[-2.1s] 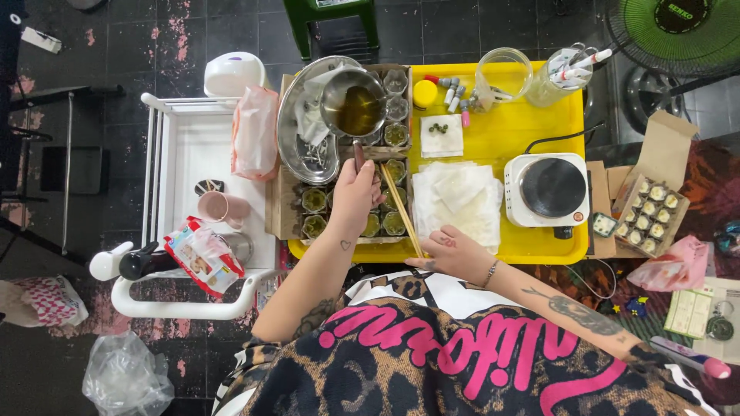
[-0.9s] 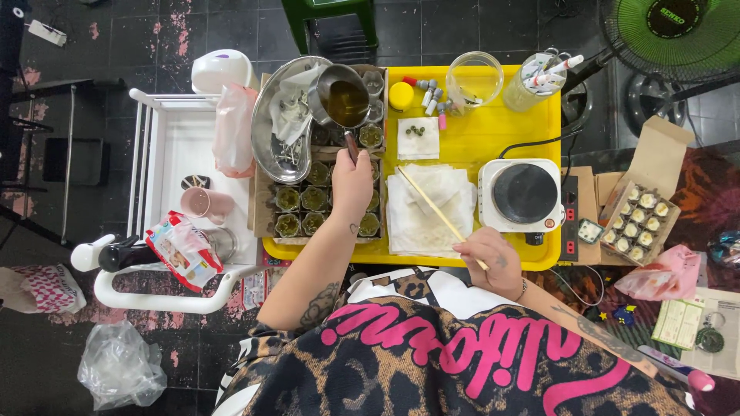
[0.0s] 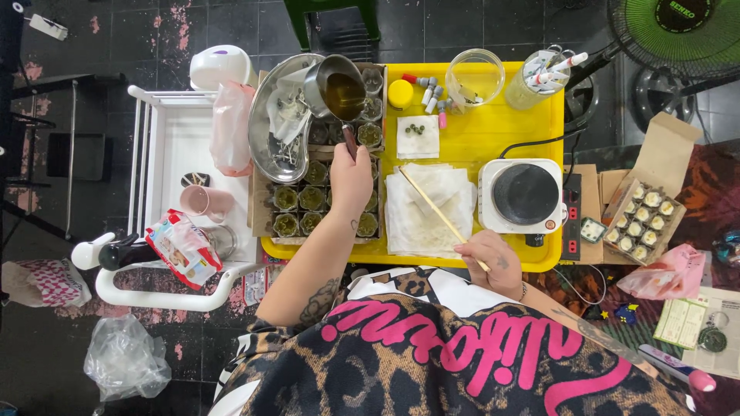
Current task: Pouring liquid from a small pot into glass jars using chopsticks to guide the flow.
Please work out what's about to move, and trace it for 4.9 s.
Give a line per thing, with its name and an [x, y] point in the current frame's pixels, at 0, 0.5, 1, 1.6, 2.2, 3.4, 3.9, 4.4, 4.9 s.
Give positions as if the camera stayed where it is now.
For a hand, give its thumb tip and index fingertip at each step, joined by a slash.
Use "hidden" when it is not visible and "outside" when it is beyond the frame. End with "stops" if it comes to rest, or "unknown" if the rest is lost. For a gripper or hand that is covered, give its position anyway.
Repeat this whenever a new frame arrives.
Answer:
small steel pot with wooden handle: [335, 90] [336, 88] [335, 88] [334, 88] [332, 67] [332, 59] [333, 57] [332, 59] [338, 72]
left hand: [362, 146]/[360, 153] [363, 146]/[360, 154] [362, 146]/[359, 153] [361, 144]/[358, 150] [356, 122]/[354, 128] [357, 119]/[352, 124] [357, 118]/[351, 122] [355, 118]/[350, 124] [350, 135]/[348, 140]

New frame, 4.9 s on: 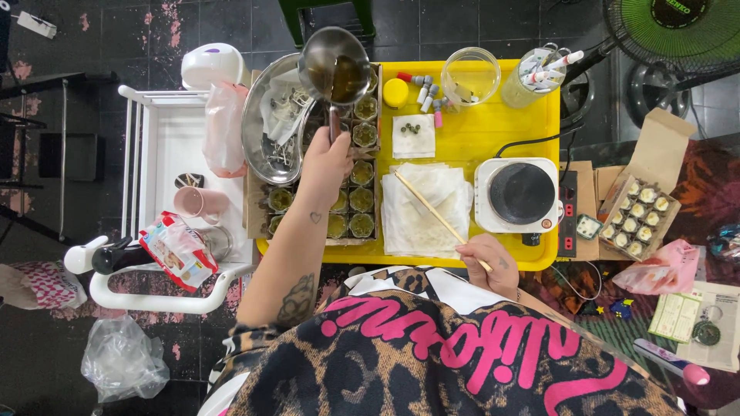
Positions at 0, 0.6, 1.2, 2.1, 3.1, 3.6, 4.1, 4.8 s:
small steel pot with wooden handle: [334, 69] [349, 153] [353, 181] [354, 188] [328, 196] [275, 214] [275, 211] [273, 205]
pair of wooden chopsticks: [442, 221] [437, 194] [402, 194] [403, 207] [373, 214] [337, 194] [338, 189] [341, 188]
left hand: [347, 134]/[344, 139] [349, 219]/[348, 222] [359, 244]/[359, 242] [363, 250]/[362, 253] [344, 257]/[345, 258] [308, 263]/[308, 262] [309, 258]/[305, 258] [305, 254]/[300, 255]
right hand: [463, 255]/[462, 250] [473, 218]/[467, 215] [421, 207]/[419, 203] [424, 214]/[423, 215] [399, 215]/[396, 219] [367, 189]/[361, 195] [368, 183]/[361, 189] [374, 183]/[368, 190]

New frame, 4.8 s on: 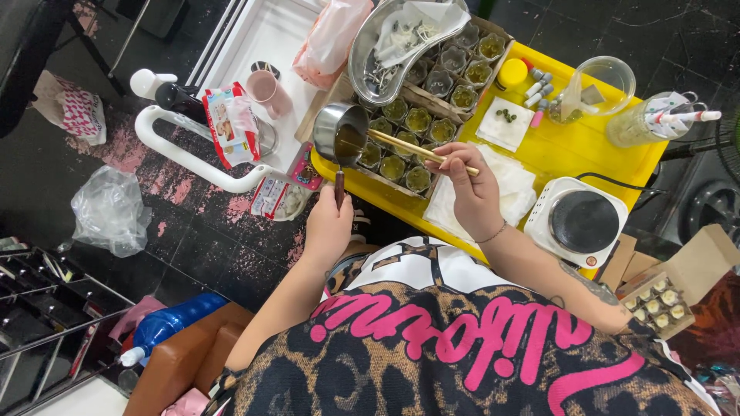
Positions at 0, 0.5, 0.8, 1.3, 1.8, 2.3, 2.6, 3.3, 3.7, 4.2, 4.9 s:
small steel pot with wooden handle: [341, 136] [338, 134] [340, 135] [340, 133] [336, 132] [332, 129] [328, 132] [332, 126] [352, 109] [455, 88] [510, 115]
pair of wooden chopsticks: [422, 151] [427, 146] [426, 147] [428, 151] [451, 147] [481, 138] [485, 151] [474, 198] [478, 198] [494, 259] [548, 280]
left hand: [347, 197]/[340, 196] [349, 193]/[347, 195] [352, 195]/[349, 195] [352, 193]/[346, 193] [349, 186]/[349, 188] [362, 176]/[363, 183] [357, 184]/[358, 191] [342, 191]/[342, 198] [344, 177]/[343, 186] [418, 155]/[416, 155] [468, 172]/[457, 170]
right hand: [457, 163]/[445, 167] [471, 157]/[455, 160] [470, 158]/[456, 161] [470, 163]/[455, 166] [508, 158]/[490, 162] [549, 156]/[528, 159] [553, 165]/[527, 173] [456, 245]/[464, 238] [430, 222]/[426, 213] [459, 274]/[468, 268] [525, 315]/[535, 307]

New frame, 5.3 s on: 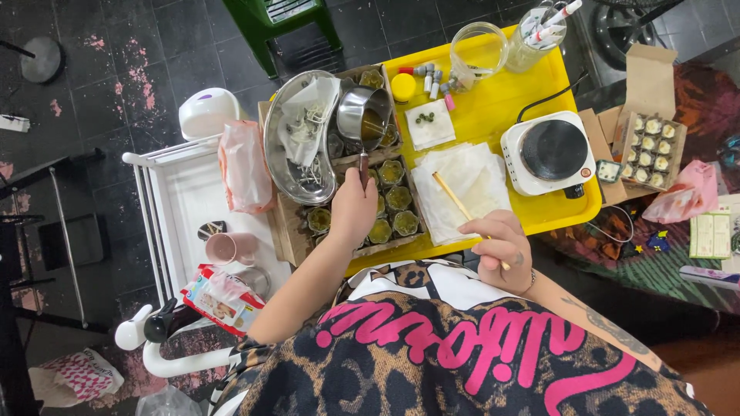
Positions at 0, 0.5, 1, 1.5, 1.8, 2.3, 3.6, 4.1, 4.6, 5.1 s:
small steel pot with wooden handle: [364, 117] [367, 116] [360, 119] [316, 111] [279, 163] [241, 193] [282, 193] [289, 195] [293, 198] [296, 197]
pair of wooden chopsticks: [471, 220] [472, 219] [473, 220] [457, 193] [429, 138] [375, 121] [387, 174] [422, 205] [445, 202] [447, 216]
steel kidney-shaped dish with wicks: [299, 135] [299, 135] [299, 135] [299, 135] [299, 135] [311, 129] [299, 118] stops
left hand: [373, 181]/[364, 183] [375, 181]/[365, 184] [372, 176]/[365, 181] [322, 180]/[323, 187] [292, 228]/[297, 233] [262, 260]/[267, 259] [309, 251]/[309, 254] [322, 245]/[325, 247] [332, 240]/[332, 243] [334, 241]/[331, 245]
right hand: [475, 259]/[481, 245] [476, 259]/[481, 245] [478, 258]/[483, 243] [456, 215]/[456, 204] [369, 173]/[364, 165] [353, 170]/[345, 175] [361, 228]/[360, 200] [451, 241]/[427, 207] [484, 225]/[460, 208] [486, 234]/[461, 221]

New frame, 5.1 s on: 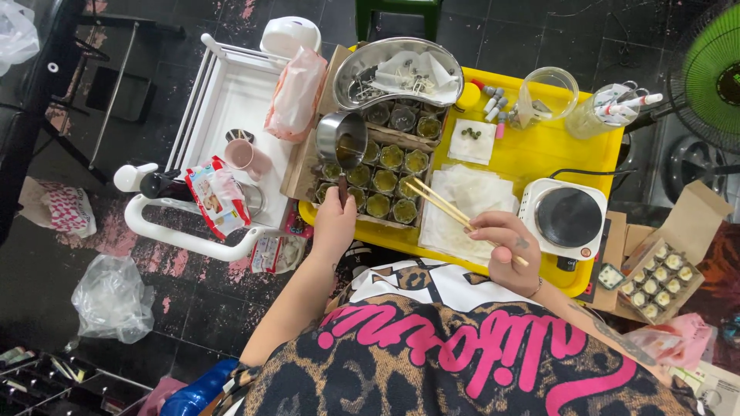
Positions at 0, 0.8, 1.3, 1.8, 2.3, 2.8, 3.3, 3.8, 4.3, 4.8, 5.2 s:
small steel pot with wooden handle: [342, 141] [346, 138] [331, 135] [319, 153] [336, 158] [353, 157] stops
pair of wooden chopsticks: [468, 223] [463, 230] [460, 230] [453, 229] [452, 227] [450, 228] [452, 226] [407, 190] [410, 186] [415, 187] [411, 192]
left hand: [352, 196]/[346, 198] [352, 197]/[344, 194] [344, 189]/[342, 192] [331, 207]/[331, 208] [343, 215]/[337, 210] [346, 215]/[338, 211] [342, 218]/[335, 209] [341, 217]/[333, 204] [340, 216]/[335, 203] [342, 219]/[337, 206] [341, 218]/[335, 209]
right hand: [494, 253]/[475, 234] [495, 254]/[471, 239] [494, 254]/[469, 238] [489, 250]/[464, 235] [488, 251]/[463, 235] [485, 248]/[460, 236] [489, 246]/[461, 235] [401, 196]/[392, 188] [409, 190]/[400, 185] [411, 192]/[404, 185] [413, 198]/[406, 189]

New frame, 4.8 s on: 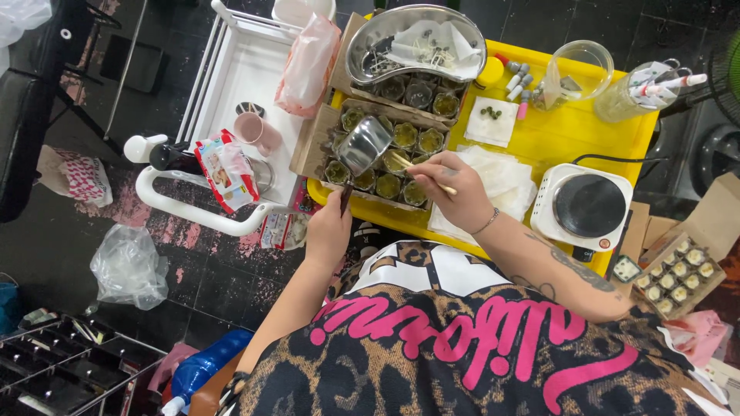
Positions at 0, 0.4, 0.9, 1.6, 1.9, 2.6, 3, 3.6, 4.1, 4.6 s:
small steel pot with wooden handle: [364, 146] [363, 144] [361, 143] [386, 140] [543, 162] [722, 232] [708, 218] [680, 207] stops
pair of wooden chopsticks: [422, 173] [418, 179] [416, 179] [505, 183] [660, 257] outside outside [600, 255] [536, 162] [517, 147]
left hand: [347, 205]/[343, 192] [347, 205]/[341, 195] [349, 204]/[342, 192] [360, 202]/[363, 200] [442, 216]/[446, 217] [587, 250]/[580, 254] [603, 250]/[589, 259] [478, 209]/[484, 205] [376, 188]/[366, 168] [384, 198]/[367, 160]
right hand: [418, 179]/[411, 171] [421, 185]/[413, 175] [419, 189]/[411, 178] [540, 193]/[527, 176] [739, 311]/[700, 278] outside outside [662, 285]/[628, 267] [556, 152]/[539, 161] [512, 136]/[515, 141]

